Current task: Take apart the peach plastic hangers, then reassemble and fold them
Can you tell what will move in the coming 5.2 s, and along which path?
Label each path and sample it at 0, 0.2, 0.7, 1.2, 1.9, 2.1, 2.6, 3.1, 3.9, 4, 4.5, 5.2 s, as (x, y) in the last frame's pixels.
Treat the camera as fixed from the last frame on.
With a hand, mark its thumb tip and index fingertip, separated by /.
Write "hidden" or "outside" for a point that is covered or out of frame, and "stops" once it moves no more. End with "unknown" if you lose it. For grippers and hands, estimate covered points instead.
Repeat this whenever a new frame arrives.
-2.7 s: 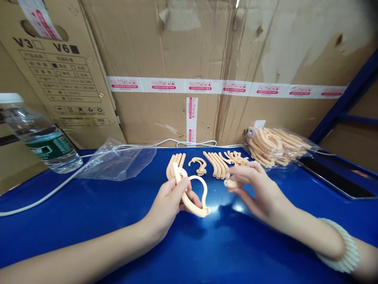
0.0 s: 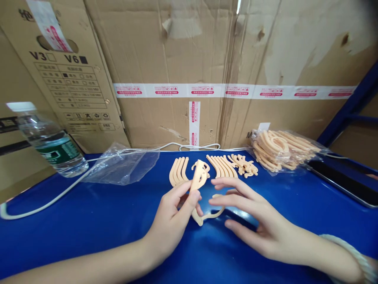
peach hanger arm: (193, 197) (199, 197) (197, 194) (202, 198) (211, 213) (211, 212) (180, 215) (177, 216) (190, 214) (190, 213) (201, 203) (193, 219)
peach hanger hook: (220, 211) (222, 208) (224, 223) (200, 229) (195, 226) (193, 225) (190, 222) (194, 228) (212, 196) (214, 192) (236, 185) (234, 201)
small peach hanger clip: (203, 177) (208, 182) (223, 200) (238, 211) (237, 228) (236, 226) (243, 171) (247, 167) hidden hidden hidden hidden
left hand: (201, 190)/(204, 201) (205, 196)/(207, 214) (203, 193)/(209, 192) (202, 200)/(211, 194) (199, 218)/(203, 222) (198, 216)/(202, 221) (202, 189)/(205, 202) (200, 188)/(199, 196) (190, 181)/(193, 182) (187, 182)/(191, 181) (192, 185)/(187, 162) (216, 229)/(213, 234)
right hand: (231, 219)/(212, 206) (232, 222)/(214, 190) (237, 200)/(224, 185) (225, 197)/(221, 198) (217, 218)/(224, 234) (219, 217)/(231, 237) (246, 169)/(243, 177) (252, 164)/(241, 166) (226, 238)/(210, 211) (221, 250)/(209, 217) (225, 220)/(221, 214) (226, 240)/(221, 230)

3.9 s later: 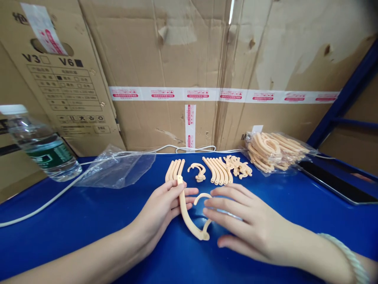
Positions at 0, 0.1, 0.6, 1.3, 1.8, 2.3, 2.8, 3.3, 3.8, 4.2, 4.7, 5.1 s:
peach hanger arm: (185, 215) (187, 214) (194, 202) (186, 222) hidden (165, 178) (155, 176) (146, 178) (150, 173) stops
peach hanger hook: (207, 197) (209, 193) (230, 186) (228, 202) (236, 218) (232, 202) (218, 188) (196, 169) stops
left hand: (186, 183)/(188, 184) (183, 184)/(186, 183) (187, 187)/(183, 165) (211, 230)/(208, 235) (212, 233)/(208, 239) (164, 190)/(170, 192) (159, 191)/(168, 189) (157, 192)/(166, 191) (169, 210)/(180, 189) stops
right hand: (220, 237)/(205, 212) (215, 250)/(204, 218) (219, 220)/(216, 214) (219, 240)/(215, 230) (221, 239)/(222, 227) (219, 214)/(221, 210) (215, 195)/(211, 192) (197, 176)/(193, 176) (224, 177)/(216, 166) (237, 178)/(230, 171) (240, 177)/(235, 172) (236, 177)/(231, 169)

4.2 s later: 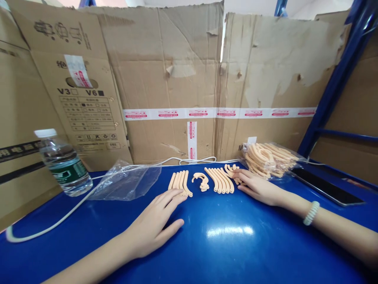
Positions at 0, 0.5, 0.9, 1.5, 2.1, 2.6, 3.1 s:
left hand: (180, 218)/(188, 198) (179, 218)/(188, 199) (180, 218)/(189, 200) (183, 218)/(189, 197) (195, 208)/(191, 184) (195, 207)/(191, 184) (194, 204)/(191, 183)
right hand: (238, 186)/(231, 179) (240, 185)/(235, 180) (237, 185)/(232, 178) (227, 192)/(222, 173) (209, 194)/(211, 174) (201, 186)/(192, 174) (217, 180)/(208, 166)

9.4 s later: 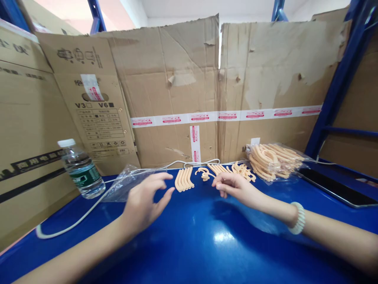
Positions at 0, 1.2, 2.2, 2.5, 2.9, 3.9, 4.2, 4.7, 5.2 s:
peach hanger arm: (177, 181) (182, 179) (184, 204) (184, 208) (190, 214) (189, 201) (189, 199) (187, 198) (186, 197)
peach hanger hook: (215, 178) (219, 179) (218, 188) (213, 189) (217, 192) (210, 191) (208, 189) (206, 187) (204, 187)
left hand: (172, 186)/(172, 178) (181, 193)/(190, 192) (202, 208)/(198, 210) (203, 212)/(199, 214) (207, 217)/(202, 219) (210, 217)/(197, 207) (209, 212)/(196, 203) (208, 209)/(196, 201) (208, 208)/(195, 201)
right hand: (214, 185)/(214, 189) (219, 196)/(223, 190) (210, 205)/(209, 207) (208, 208)/(209, 209) (208, 209)/(213, 210) (209, 201)/(209, 204) (221, 183)/(214, 175) (218, 187)/(215, 190) (229, 175)/(224, 171)

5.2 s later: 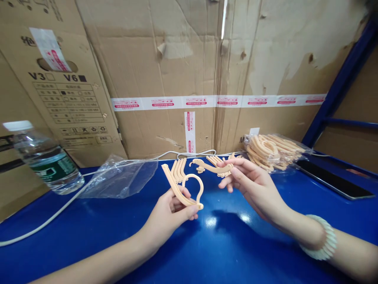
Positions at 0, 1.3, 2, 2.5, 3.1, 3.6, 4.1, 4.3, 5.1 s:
peach hanger arm: (178, 193) (177, 191) (180, 194) (183, 198) (185, 201) (182, 197) (178, 190) (183, 190) (186, 195)
peach hanger hook: (200, 182) (191, 185) (194, 193) (194, 198) (192, 201) (200, 190) (204, 167) (208, 167) (208, 176)
peach hanger arm: (213, 169) (219, 190) (203, 187) (216, 188) (214, 196) (216, 190) (224, 188) (227, 189) (227, 190)
left hand: (204, 207)/(190, 198) (202, 205)/(188, 199) (203, 210)/(193, 202) (205, 215)/(195, 207) (207, 222)/(196, 213) (205, 217)/(194, 209) (184, 188)/(179, 187) (177, 185)/(172, 183) (174, 194)/(175, 199)
right hand: (231, 168)/(225, 164) (213, 199)/(209, 198) (218, 191)/(207, 192) (209, 206)/(208, 199) (207, 222)/(207, 215) (202, 223)/(208, 209) (237, 187)/(240, 186) (239, 187)/(243, 189) (244, 185)/(241, 189)

